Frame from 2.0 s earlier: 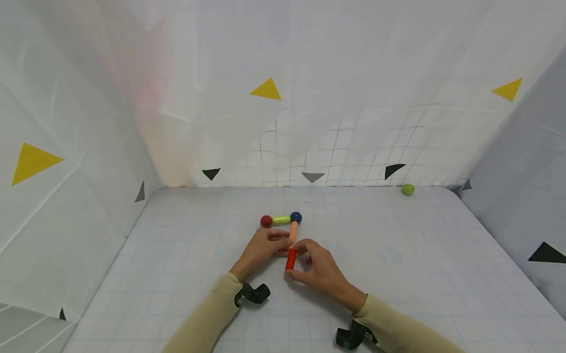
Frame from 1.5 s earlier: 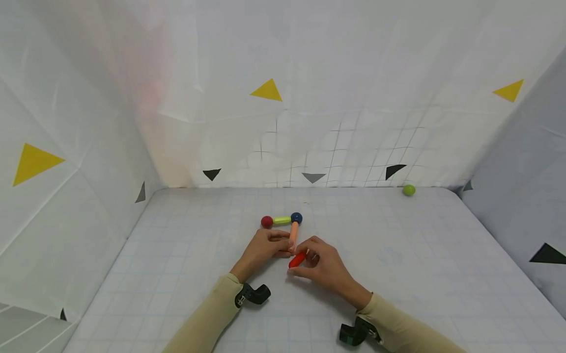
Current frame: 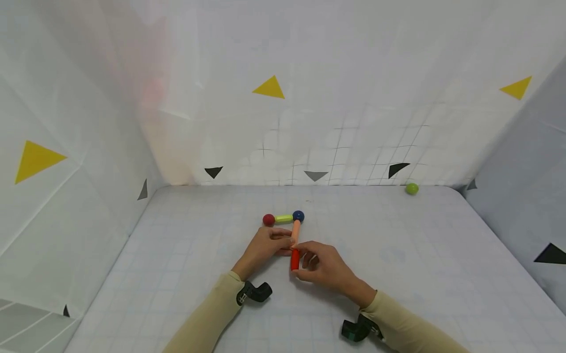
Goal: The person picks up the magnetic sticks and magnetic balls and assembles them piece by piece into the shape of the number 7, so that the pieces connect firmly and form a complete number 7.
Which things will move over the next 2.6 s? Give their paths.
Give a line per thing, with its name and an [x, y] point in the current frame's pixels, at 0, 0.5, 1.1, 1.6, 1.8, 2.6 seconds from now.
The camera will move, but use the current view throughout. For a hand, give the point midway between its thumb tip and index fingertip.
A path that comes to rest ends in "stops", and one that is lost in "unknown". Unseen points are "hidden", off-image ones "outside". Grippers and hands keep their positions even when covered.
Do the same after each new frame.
left hand: [299, 237] [299, 237] [299, 238] [299, 242] [298, 247] [300, 248]
right hand: [299, 261] [298, 261] [296, 259] [297, 259] [297, 259] [311, 243]

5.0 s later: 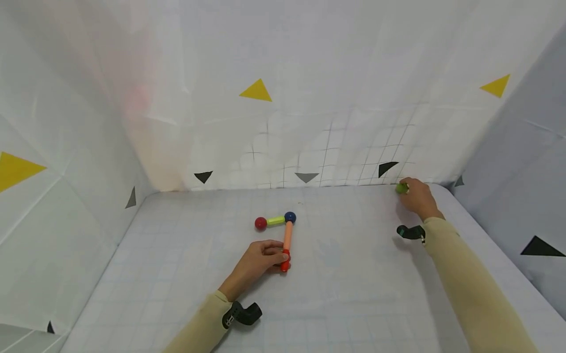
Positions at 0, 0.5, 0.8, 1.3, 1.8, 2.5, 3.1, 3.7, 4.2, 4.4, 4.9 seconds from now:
green magnetic ball: [402, 188] [398, 193] [396, 193] [396, 196] [396, 194] [381, 195] [360, 206] [350, 215] [349, 217] [345, 220] [338, 224]
right hand: [408, 189] [404, 192] [402, 193] [402, 195] [402, 195] [385, 194] [364, 206] [355, 216] [352, 219] [350, 221] [342, 226]

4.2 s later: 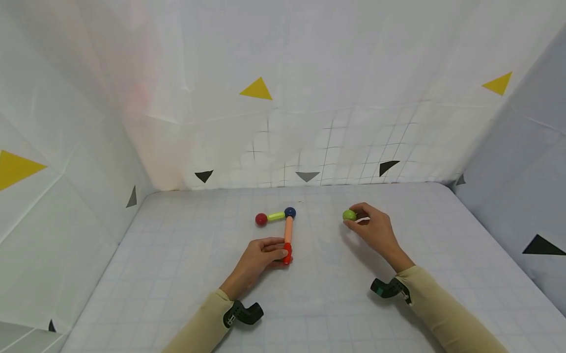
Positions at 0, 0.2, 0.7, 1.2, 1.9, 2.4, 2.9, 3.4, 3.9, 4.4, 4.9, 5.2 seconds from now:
green magnetic ball: [349, 216] [346, 219] [339, 223] [325, 231] [316, 239] [305, 254] [299, 262] [292, 269] [290, 269] stops
right hand: [353, 218] [350, 220] [343, 225] [329, 233] [320, 241] [309, 255] [304, 264] [297, 270] [294, 272] stops

